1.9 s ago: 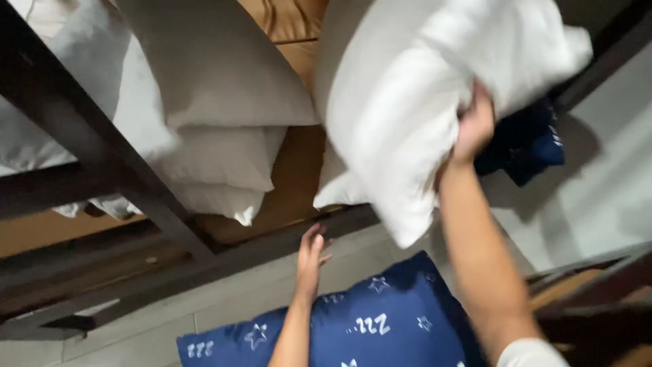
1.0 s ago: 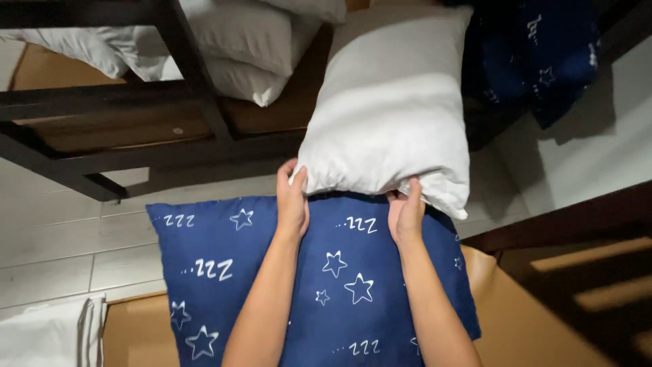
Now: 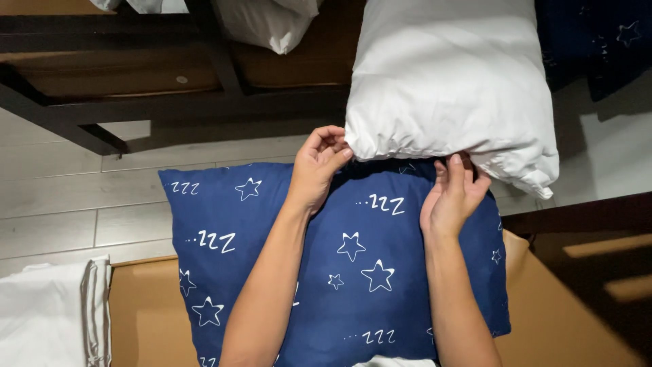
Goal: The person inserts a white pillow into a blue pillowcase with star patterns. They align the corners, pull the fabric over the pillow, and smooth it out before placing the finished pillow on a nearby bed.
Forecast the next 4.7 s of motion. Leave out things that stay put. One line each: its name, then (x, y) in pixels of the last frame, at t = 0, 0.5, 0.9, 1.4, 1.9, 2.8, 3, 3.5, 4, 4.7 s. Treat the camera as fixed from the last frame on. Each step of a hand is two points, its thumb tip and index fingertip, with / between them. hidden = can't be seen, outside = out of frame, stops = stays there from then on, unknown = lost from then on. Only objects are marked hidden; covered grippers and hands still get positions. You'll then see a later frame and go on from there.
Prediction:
white pillowcase: (450, 82) (445, 92) (449, 100) (451, 104) (454, 103) (453, 83) (450, 85) (448, 84) (438, 82) (438, 83)
left hand: (356, 150)/(344, 130) (358, 152)/(356, 145) (363, 151)/(361, 145) (357, 146)/(351, 135) (373, 162)/(365, 146) (384, 166)/(381, 161) (387, 165)/(398, 147) (376, 154)/(390, 144) (389, 158)/(382, 124) (396, 156)/(406, 140)
right hand: (456, 153)/(476, 158) (351, 180)/(361, 174) (357, 170)/(367, 175) (370, 171)/(369, 175) (372, 169)/(369, 174) (402, 158)/(395, 164) (399, 159)/(393, 163) (401, 158)/(397, 162) (416, 158)/(411, 162) (407, 161)/(406, 161)

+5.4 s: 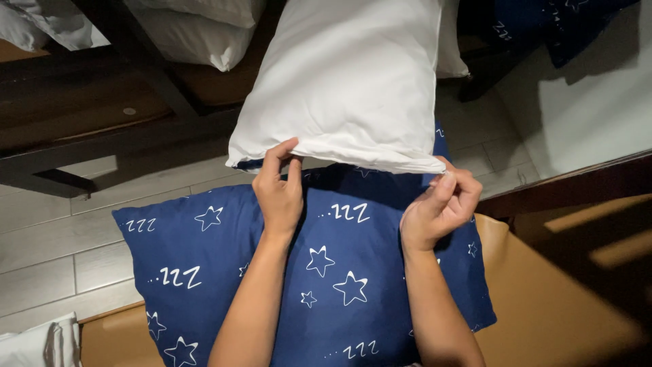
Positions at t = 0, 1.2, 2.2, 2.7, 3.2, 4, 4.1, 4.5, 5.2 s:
white pillowcase: (346, 82) (361, 62) (390, 85) (388, 70) (377, 82) (409, 79) (414, 76) (350, 27) (329, 54)
blue star-patterned pillow: (255, 164) (352, 169) (406, 197) (405, 192) (375, 191) (384, 192) (389, 194) (321, 140) (306, 175)
left hand: (298, 158)/(298, 141) (283, 158)/(269, 149) (312, 166)/(328, 167) (325, 169)/(327, 170) (280, 134)/(293, 137) (362, 209)/(356, 208) (404, 223)/(404, 208) (229, 168)/(232, 135) (345, 190)/(351, 190)
right hand: (453, 175)/(443, 180) (478, 153)/(488, 148) (326, 202)/(323, 193) (363, 211)/(356, 197) (304, 227)/(301, 213) (482, 203)/(509, 192) (514, 185)/(514, 178) (446, 74)/(428, 79) (386, 124)/(391, 119)

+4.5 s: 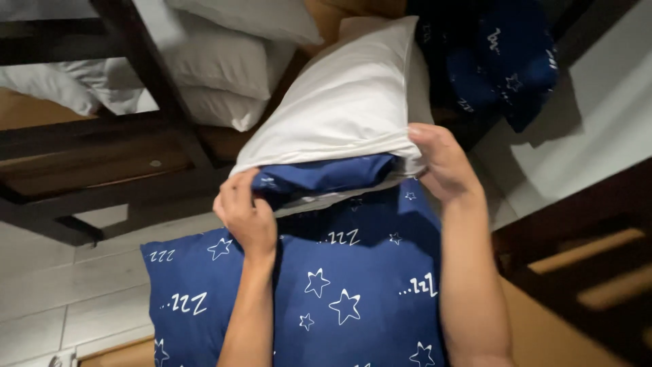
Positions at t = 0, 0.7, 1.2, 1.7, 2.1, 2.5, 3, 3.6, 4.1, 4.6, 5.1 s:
white pillowcase: (346, 102) (331, 119) (336, 128) (337, 124) (341, 120) (361, 130) (379, 117) (371, 119) (371, 114) (360, 145) (357, 138)
blue star-patterned pillow: (326, 175) (312, 205) (316, 220) (314, 217) (328, 221) (372, 228) (407, 203) (402, 210) (402, 206) (376, 240) (372, 238)
left hand: (254, 197)/(261, 170) (343, 213)/(348, 213) (378, 235)/(379, 236) (383, 245)/(381, 248) (266, 188)/(263, 181) (299, 184)/(305, 188) (338, 188)/(334, 180) (331, 199)/(325, 186) (313, 196)/(318, 198) (305, 203)/(304, 188) (277, 164)/(280, 162)
right hand: (411, 132)/(400, 134) (374, 169)/(377, 165) (367, 188)/(362, 171) (333, 179)/(326, 163) (340, 174)/(336, 158) (296, 268)/(289, 230) (381, 200)/(380, 193) (363, 207)/(357, 195) (374, 197)/(371, 186) (315, 265)/(293, 250) (323, 261)/(295, 247)

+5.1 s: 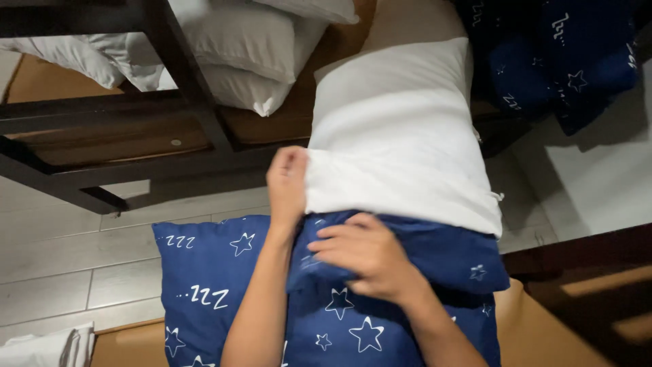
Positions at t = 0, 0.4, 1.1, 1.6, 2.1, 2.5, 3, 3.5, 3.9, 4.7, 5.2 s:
white pillowcase: (397, 138) (416, 120) (410, 135) (420, 116) (330, 134) (331, 171) (304, 188) (311, 191) (303, 184) (369, 70) (276, 188)
blue star-patterned pillow: (402, 253) (455, 216) (406, 256) (427, 215) (469, 197) (450, 211) (426, 243) (429, 248) (412, 261) (508, 151) (411, 248)
left hand: (303, 158)/(307, 155) (354, 187)/(360, 189) (369, 209)/(353, 165) (400, 210)/(368, 156) (363, 200)/(366, 185) (336, 193)/(333, 199) (261, 181)/(272, 190) (270, 187)/(267, 193) (343, 206)/(319, 193) (329, 215)/(327, 183) (233, 184)/(223, 146)
right hand: (347, 275)/(318, 257) (487, 220)/(485, 217) (399, 281)/(413, 261) (474, 166)/(501, 153) (440, 212)/(440, 225) (458, 211)/(453, 230) (413, 340)/(410, 338) (475, 332)/(452, 343) (407, 259)/(408, 255) (403, 216)/(378, 225) (406, 304)/(377, 290)

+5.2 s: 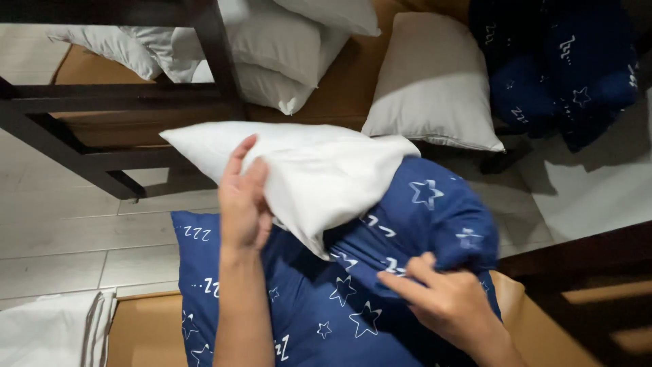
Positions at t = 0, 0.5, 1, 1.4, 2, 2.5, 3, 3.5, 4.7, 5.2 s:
white pillowcase: (301, 173) (319, 158) (297, 191) (299, 196) (307, 186) (286, 191) (326, 101) (285, 167) (299, 206) (287, 213)
blue star-patterned pillow: (418, 229) (462, 182) (427, 246) (436, 264) (433, 280) (394, 277) (513, 148) (439, 204) (467, 223) (452, 226)
left hand: (264, 167)/(255, 136) (351, 224)/(354, 204) (336, 194)/(320, 178) (316, 196)/(318, 207) (303, 204)/(285, 182) (316, 190)/(291, 177) (294, 194)/(290, 174) (245, 172)/(249, 175) (306, 247)/(307, 223) (268, 282)/(267, 275)
right hand: (412, 283)/(386, 268) (476, 188)/(477, 171) (398, 343)/(398, 298) (417, 236)/(439, 184) (386, 335)/(404, 316) (416, 194)/(421, 187) (435, 172)/(402, 182) (431, 256)/(418, 211) (433, 231)/(438, 222) (387, 294)/(380, 287)

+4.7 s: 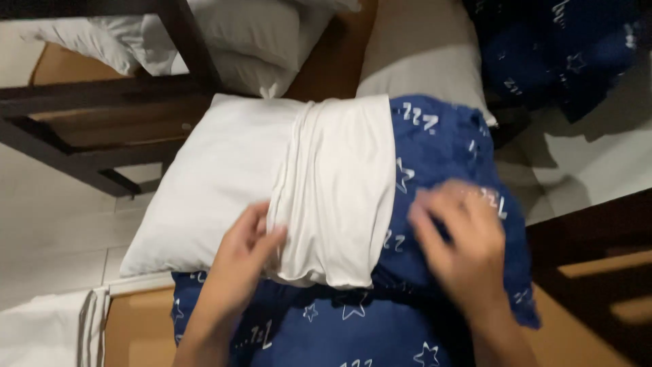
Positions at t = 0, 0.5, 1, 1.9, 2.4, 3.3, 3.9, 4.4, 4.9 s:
white pillowcase: (275, 189) (264, 196) (269, 198) (273, 200) (278, 188) (233, 196) (239, 202) (235, 221) (230, 229)
blue star-patterned pillow: (453, 199) (439, 203) (447, 207) (443, 187) (446, 194) (442, 162) (434, 174) (440, 175) (443, 181)
left hand: (283, 232)/(286, 206) (249, 269)/(248, 262) (213, 263)/(221, 254) (286, 189)/(262, 183) (256, 209)/(250, 209) (226, 247)/(213, 249) (280, 243)/(278, 239) (247, 259)/(252, 239) (280, 279)/(277, 265)
right hand: (416, 209)/(421, 200) (371, 275)/(365, 269) (367, 298)/(366, 284) (428, 250)/(421, 240) (380, 111)/(388, 112) (391, 230)/(380, 205) (366, 255)/(377, 234) (397, 258)/(402, 220) (391, 236)/(389, 210)

